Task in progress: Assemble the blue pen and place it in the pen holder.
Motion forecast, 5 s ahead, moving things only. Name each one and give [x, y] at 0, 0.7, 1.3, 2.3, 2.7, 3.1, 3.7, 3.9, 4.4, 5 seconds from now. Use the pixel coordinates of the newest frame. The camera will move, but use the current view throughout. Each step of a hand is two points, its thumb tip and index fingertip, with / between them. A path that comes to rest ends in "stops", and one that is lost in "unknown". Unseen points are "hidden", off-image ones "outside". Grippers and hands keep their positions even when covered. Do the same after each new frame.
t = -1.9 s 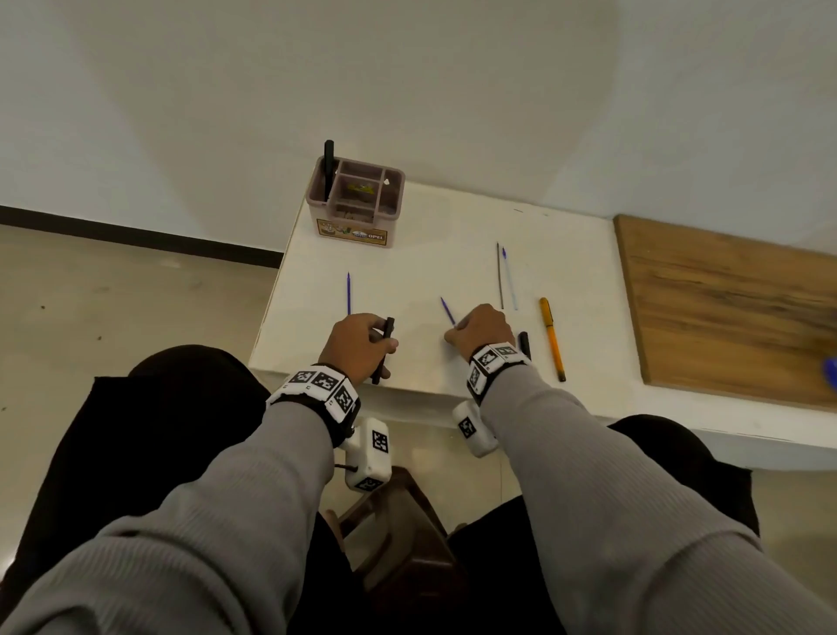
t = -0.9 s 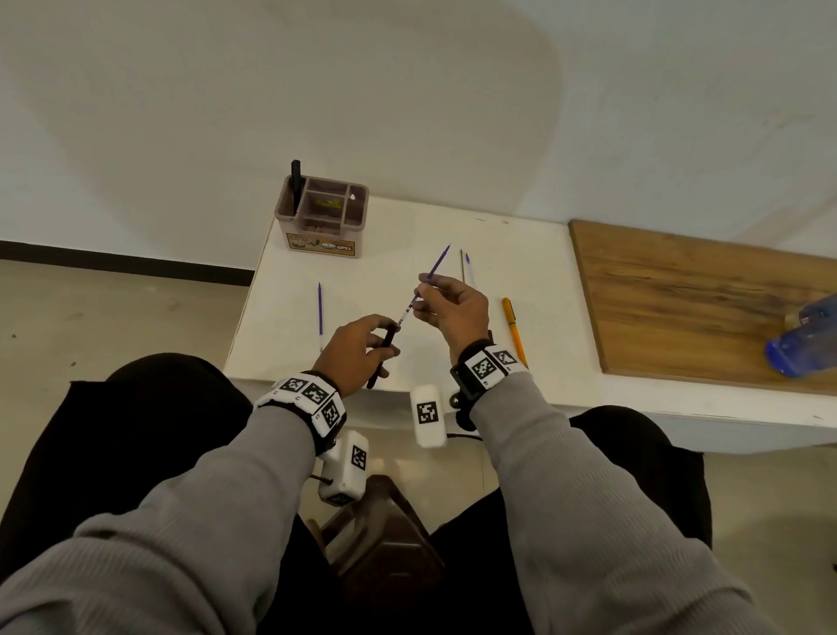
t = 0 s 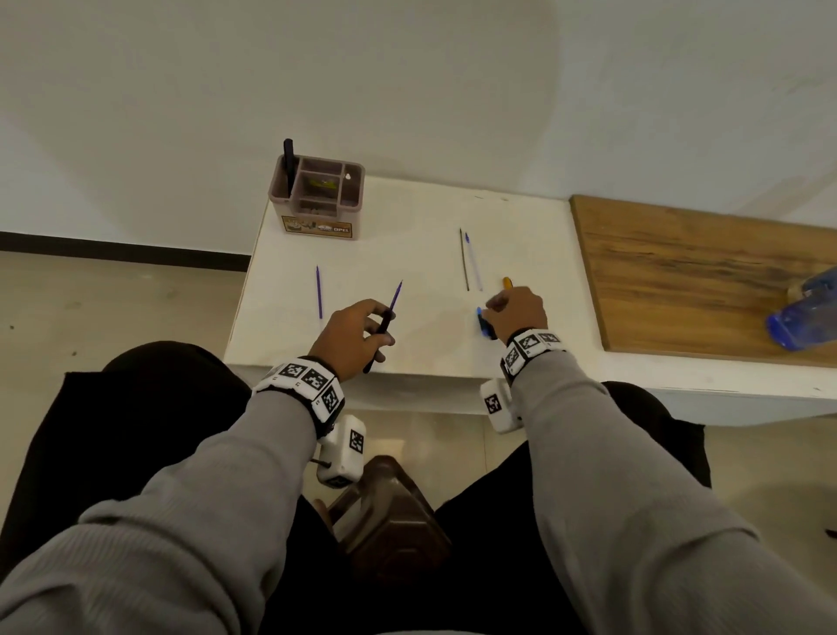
black pen barrel: [378, 340] [382, 341] [387, 344] [388, 346] [384, 340] [388, 345] [389, 353] [387, 355] [388, 349] [389, 346]
black pen grip with blue tip: [484, 322] [466, 305] [423, 278] [407, 297] [401, 292] [409, 302] [406, 310] stops
black pen cap: [492, 320] [492, 320] [492, 320] [492, 320] [492, 320] [492, 320] [492, 320] [492, 320] [467, 303] [434, 281]
left hand: [390, 336]/[394, 319] [392, 339]/[399, 309] [394, 339]/[402, 311] [398, 335]/[404, 325] [391, 331]/[399, 320] [396, 339]/[404, 330] [397, 349]/[402, 340] [396, 350]/[401, 341] [396, 348]/[397, 336] [393, 347]/[399, 318]
right hand: [485, 312]/[488, 309] [460, 313]/[469, 311] [426, 281]/[416, 273] [399, 291]/[395, 281] [399, 293]/[398, 283] [400, 299]/[400, 282] [399, 310]/[399, 300] [402, 308]/[408, 301] [469, 306]/[471, 297] [435, 277]/[438, 265]

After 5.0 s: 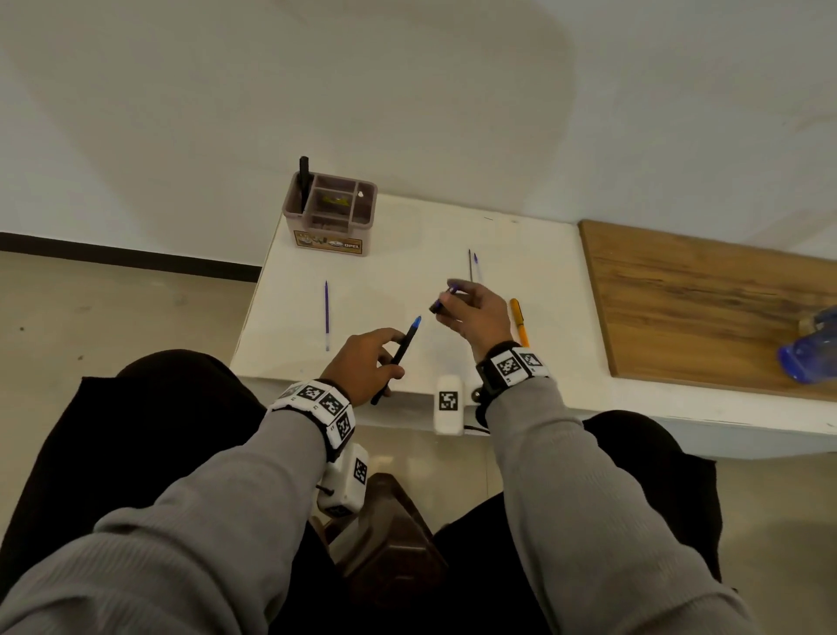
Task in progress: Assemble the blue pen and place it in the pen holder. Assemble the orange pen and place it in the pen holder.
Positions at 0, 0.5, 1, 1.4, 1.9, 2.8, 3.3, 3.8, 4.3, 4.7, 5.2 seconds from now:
black pen barrel: [394, 365] [395, 366] [388, 362] [372, 351] [337, 165] [303, 193] stops
black pen cap: [442, 302] [433, 296] [412, 312] [392, 301] [364, 124] [306, 169] stops
orange pen barrel: hidden hidden hidden hidden hidden hidden [527, 340] [504, 338] [411, 366] stops
orange pen cap: [517, 312] [517, 312] [517, 312] [517, 312] hidden hidden [519, 315] [508, 300] [431, 318] [435, 305] [502, 340]
left hand: [398, 367]/[405, 338] [398, 368]/[407, 341] [396, 360]/[398, 345] [378, 345]/[384, 333] [360, 311]/[361, 306] [374, 328]/[382, 326] [399, 355]/[408, 354] [400, 359]/[409, 356] [406, 378]/[411, 355] [412, 383]/[419, 357] [412, 383]/[414, 345]
right hand: [443, 299]/[446, 287] [439, 303]/[432, 280] [416, 320]/[407, 298] [390, 313]/[388, 284] [353, 144]/[372, 113] [468, 260]/[468, 255] [515, 345]/[521, 342] [492, 337]/[501, 334] [411, 322]/[413, 328] [425, 303]/[420, 307] [482, 341]/[499, 345]

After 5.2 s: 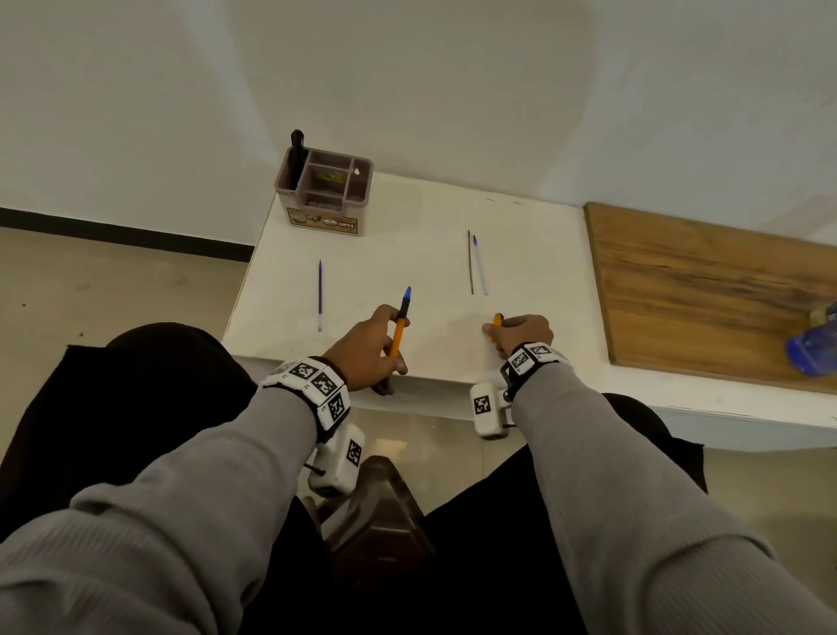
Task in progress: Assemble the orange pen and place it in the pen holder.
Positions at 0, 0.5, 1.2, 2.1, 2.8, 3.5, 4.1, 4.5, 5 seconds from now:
orange pen barrel: [395, 344] [399, 339] [397, 337] [401, 344] [396, 341] [400, 336] [394, 331] [385, 318] [294, 299]
black pen grip with blue tip: [405, 302] [410, 297] [408, 293] [435, 280] [492, 328] stops
clear refill with blue tip: hidden hidden hidden [421, 306] [413, 299] [419, 291] [477, 258] stops
left hand: [403, 363]/[406, 325] [409, 357]/[409, 318] [400, 353]/[408, 318] [402, 362]/[418, 307] [400, 361]/[408, 313] [406, 353]/[414, 299] [397, 345]/[400, 314] [389, 330]/[390, 308] [304, 323]/[289, 283]
right hand: [478, 323]/[496, 328] [396, 289]/[403, 295] [405, 290]/[407, 278] [440, 275]/[436, 263] [482, 304]/[495, 302] [414, 299]/[415, 306] [502, 265]/[498, 260] [451, 263]/[448, 259] [319, 311]/[336, 309]

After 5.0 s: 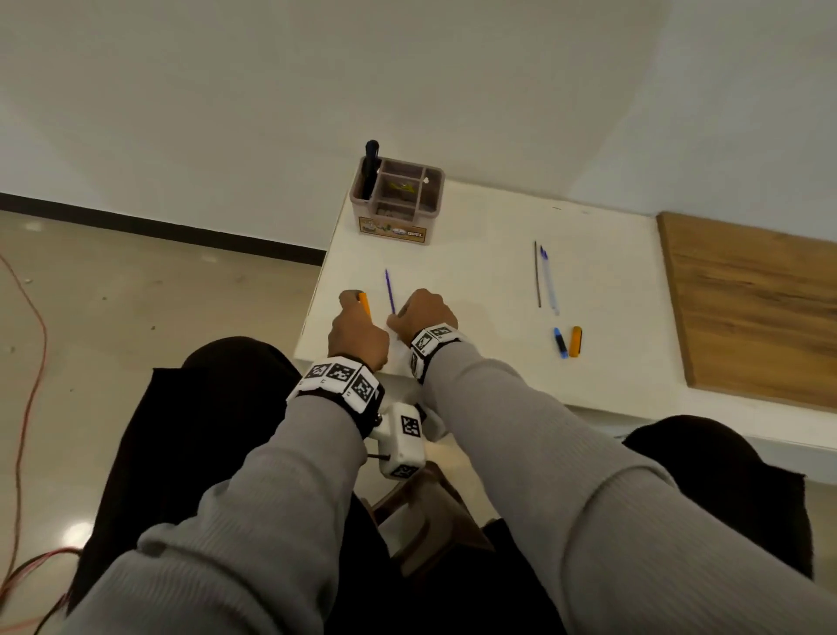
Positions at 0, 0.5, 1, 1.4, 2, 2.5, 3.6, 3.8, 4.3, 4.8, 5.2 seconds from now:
orange pen barrel: [366, 310] [456, 343] [473, 356] [458, 337] [463, 331] [465, 338] [472, 343] [471, 342] [475, 342] [476, 344] [475, 349]
black pen grip with blue tip: [560, 343] hidden hidden hidden [560, 339] [513, 284] [492, 308] [489, 306] [494, 304] [495, 307] [495, 314]
blue ink refill: [391, 297] [510, 273] [507, 287] [475, 292] [479, 292] [486, 303] hidden hidden hidden hidden hidden
left hand: [376, 334]/[362, 294] [450, 356]/[470, 324] [467, 372]/[488, 326] [455, 350]/[469, 305] [461, 342]/[474, 296] [465, 350]/[479, 309] [469, 354]/[480, 337] [471, 353]/[481, 337] [474, 353]/[486, 338] [473, 357]/[485, 339] [471, 361]/[483, 342]
right hand: [386, 322]/[402, 319] [494, 299]/[493, 306] [505, 310]/[497, 313] [523, 299]/[511, 313] [551, 348]/[563, 345] [510, 292]/[506, 288] [486, 309]/[494, 299] [484, 311]/[485, 292] [488, 306]/[483, 290] [491, 309]/[492, 288] [488, 315]/[484, 311]

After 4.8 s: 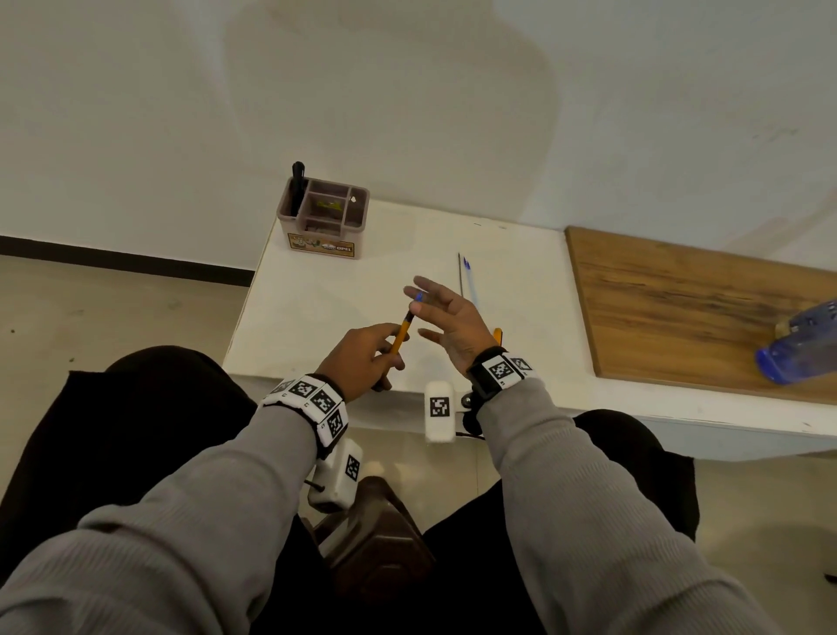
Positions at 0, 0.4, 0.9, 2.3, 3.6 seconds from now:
orange pen barrel: [398, 342] [398, 347] [393, 366] [398, 355] [337, 186]
orange pen cap: [497, 336] [497, 336] [497, 336] [423, 309] [360, 145]
black pen grip with blue tip: [413, 306] [415, 313] [412, 334] [416, 329] hidden
left hand: [395, 353]/[407, 337] [394, 358]/[406, 341] [398, 387]/[394, 359] [394, 370]/[401, 350] [382, 347]/[382, 346]
right hand: [408, 307]/[410, 289] [408, 314]/[405, 311] [483, 343]/[517, 327] [430, 307]/[430, 298] [356, 172]/[377, 135]

